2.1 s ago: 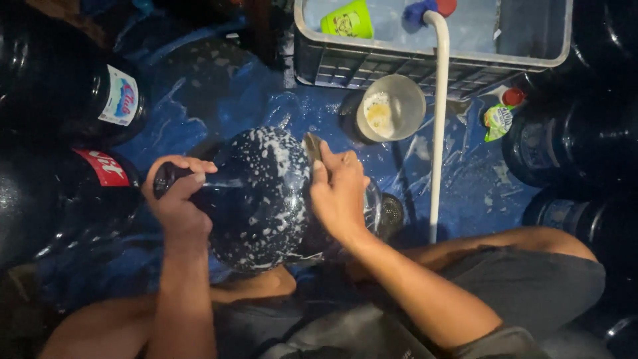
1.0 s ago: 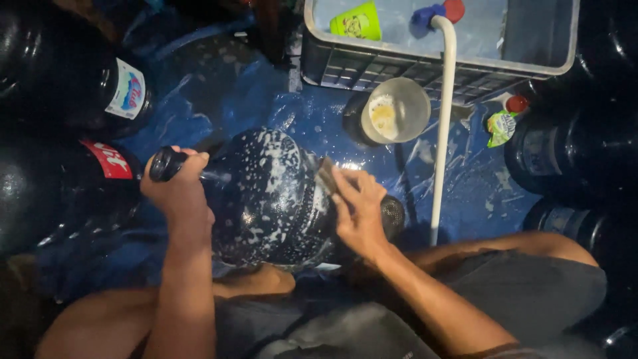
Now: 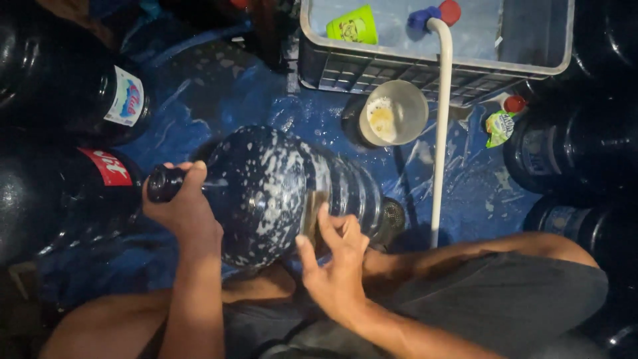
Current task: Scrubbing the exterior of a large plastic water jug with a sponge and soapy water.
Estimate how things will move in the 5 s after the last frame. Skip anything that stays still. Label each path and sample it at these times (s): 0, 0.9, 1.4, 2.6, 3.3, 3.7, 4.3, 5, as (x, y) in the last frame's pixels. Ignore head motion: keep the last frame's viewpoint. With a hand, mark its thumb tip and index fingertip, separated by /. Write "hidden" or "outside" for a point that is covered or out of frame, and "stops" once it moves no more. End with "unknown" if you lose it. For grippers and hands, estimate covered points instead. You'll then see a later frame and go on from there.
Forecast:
brownish scouring sponge: (314, 214) (317, 195) (320, 180) (299, 212) (322, 165) (299, 221) (326, 192) (319, 147)
left hand: (197, 168)/(171, 165) (211, 164)/(183, 162) (207, 164)/(182, 161) (213, 165)/(182, 161) (218, 157)/(187, 157) (202, 153)/(174, 158) (208, 166)/(192, 163) (219, 174)/(201, 164)
right hand: (301, 243)/(317, 208) (326, 216)/(324, 183) (338, 201)/(320, 177) (318, 230)/(297, 211) (331, 188)/(327, 161) (319, 237)/(299, 223) (320, 213)/(333, 179) (327, 161)/(326, 144)

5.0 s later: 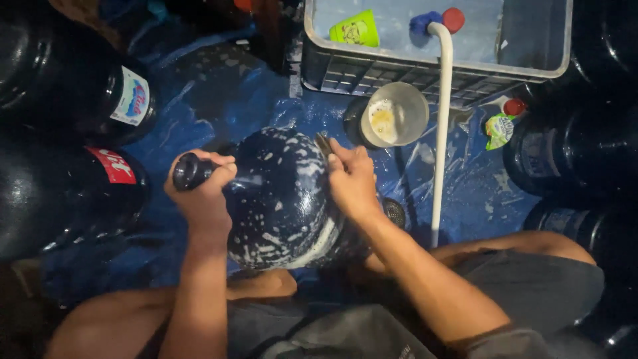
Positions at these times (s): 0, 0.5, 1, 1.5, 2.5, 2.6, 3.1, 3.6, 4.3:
large blue plastic water jug: (282, 197) (287, 204) (288, 208) (278, 186) (278, 187) (278, 182) (278, 186) (281, 180) (284, 188)
brownish scouring sponge: (324, 147) (328, 153) (327, 157) (326, 174) (330, 176) (304, 219) (317, 219) (340, 161) (328, 204)
left hand: (227, 170)/(209, 160) (255, 172)/(228, 160) (249, 171)/(220, 161) (222, 159)/(197, 153) (216, 159)/(192, 151) (210, 152)/(187, 150) (214, 163)/(189, 157) (217, 146)/(185, 149) (215, 161)/(197, 155)
right hand: (332, 160)/(331, 144) (334, 156)/(334, 150) (334, 159)/(332, 150) (330, 198)/(331, 171) (345, 197)/(326, 177) (322, 244)/(299, 225) (317, 227)/(311, 222) (343, 184)/(339, 160) (317, 229)/(333, 192)

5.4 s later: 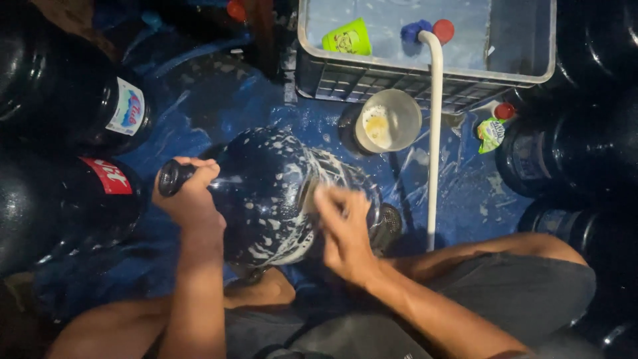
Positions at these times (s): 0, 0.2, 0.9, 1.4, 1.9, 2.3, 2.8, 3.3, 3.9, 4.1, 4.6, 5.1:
large blue plastic water jug: (275, 197) (277, 200) (278, 199) (281, 199) (288, 200) (285, 198) (283, 202) (285, 189) (285, 210) (286, 206) (282, 213) (280, 203)
brownish scouring sponge: (312, 196) (333, 177) (325, 193) (280, 190) (264, 253) (303, 242) (323, 185) (281, 236) (323, 172) (278, 229) (324, 173) (296, 212)
left hand: (219, 169)/(192, 166) (221, 174)/(193, 167) (224, 171)/(200, 167) (240, 167)/(216, 161) (238, 171)/(219, 162) (238, 167)/(216, 163) (237, 166)/(212, 162) (223, 158)/(204, 155) (252, 178)/(226, 166) (250, 179)/(226, 165) (242, 182)/(217, 168) (222, 185)/(205, 161)
right hand: (324, 218)/(313, 191) (342, 198)/(332, 169) (339, 235)/(322, 190) (300, 229)/(273, 192) (290, 271)/(261, 254) (326, 272)/(298, 241) (336, 218)/(318, 185) (298, 256)/(281, 240) (349, 199)/(322, 165) (318, 250)/(273, 230) (338, 197)/(328, 168) (315, 234)/(292, 215)

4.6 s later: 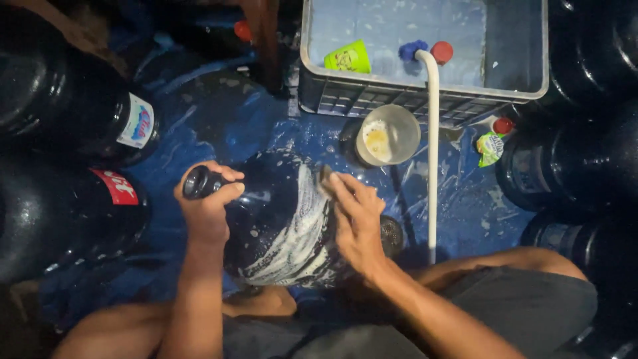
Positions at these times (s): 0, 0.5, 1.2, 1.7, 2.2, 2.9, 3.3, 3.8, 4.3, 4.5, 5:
large blue plastic water jug: (285, 219) (284, 209) (280, 205) (273, 202) (274, 210) (285, 208) (276, 202) (278, 194) (278, 206) (286, 187) (288, 200)
brownish scouring sponge: (326, 181) (299, 219) (389, 140) (318, 162) (320, 189) (342, 170) (335, 221) (337, 214) (326, 194) (350, 186) (354, 178)
left hand: (247, 189)/(223, 175) (227, 191)/(212, 169) (194, 188)/(174, 182) (213, 178)/(177, 173) (210, 179)/(171, 184) (227, 175)/(200, 177) (198, 174)/(166, 188) (201, 159)/(169, 176) (213, 186)/(192, 180) (226, 198)/(203, 178) (230, 172)/(201, 176)
right hand: (340, 204)/(330, 175) (317, 240)/(295, 221) (389, 151)/(392, 147) (322, 183)/(324, 154) (316, 212)/(323, 185) (342, 174)/(346, 167) (321, 239)/(334, 216) (322, 234)/(333, 210) (330, 224)/(332, 188) (350, 210)/(355, 179) (355, 193)/(360, 177)

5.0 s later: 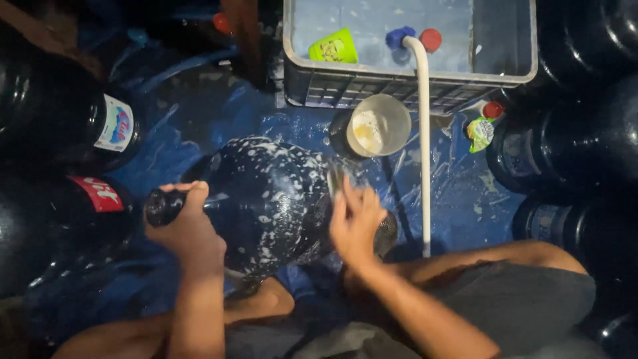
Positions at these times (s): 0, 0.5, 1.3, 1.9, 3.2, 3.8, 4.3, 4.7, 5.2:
large blue plastic water jug: (266, 207) (267, 209) (259, 202) (255, 198) (268, 215) (262, 212) (258, 219) (260, 216) (264, 205)
brownish scouring sponge: (335, 179) (334, 184) (312, 210) (305, 180) (316, 181) (316, 185) (298, 201) (303, 193) (306, 180)
left hand: (202, 182)/(170, 189) (212, 188)/(181, 191) (175, 192)/(153, 194) (170, 186)/(156, 191) (220, 190)/(190, 186) (208, 190)/(177, 180) (212, 200)/(181, 185) (201, 172)/(162, 173) (212, 197)/(179, 182)
right hand: (336, 195)/(341, 178) (333, 198)/(340, 182) (308, 235)/(312, 211) (307, 200)/(307, 182) (322, 201)/(321, 178) (332, 206)/(320, 184) (315, 220)/(302, 193) (319, 211)/(306, 188) (323, 202)/(310, 175)

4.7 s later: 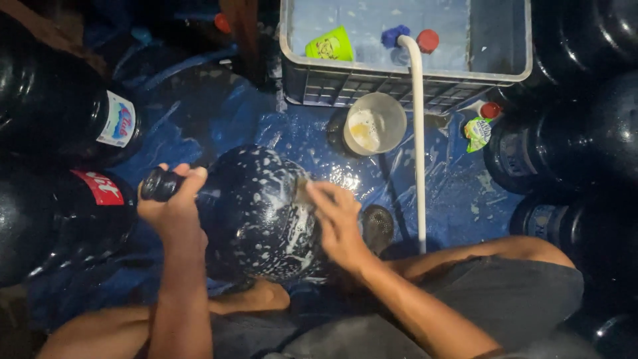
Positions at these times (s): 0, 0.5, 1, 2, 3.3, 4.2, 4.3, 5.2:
large blue plastic water jug: (261, 213) (265, 202) (266, 204) (271, 208) (262, 200) (273, 203) (274, 201) (265, 196)
brownish scouring sponge: (303, 190) (307, 177) (321, 173) (316, 167) (303, 197) (337, 188) (320, 204) (308, 212)
left hand: (205, 168)/(168, 169) (215, 193)/(184, 178) (213, 199)/(183, 181) (224, 179)/(197, 175) (208, 165)/(179, 167) (228, 185)/(189, 155) (231, 174)/(189, 156) (195, 183)/(175, 175)
right hand: (319, 209)/(306, 185) (322, 199)/(310, 172) (330, 195)/(326, 167) (319, 182)/(323, 165) (312, 214)/(303, 193) (340, 209)/(340, 180) (324, 229)/(321, 201) (303, 237)/(313, 202)

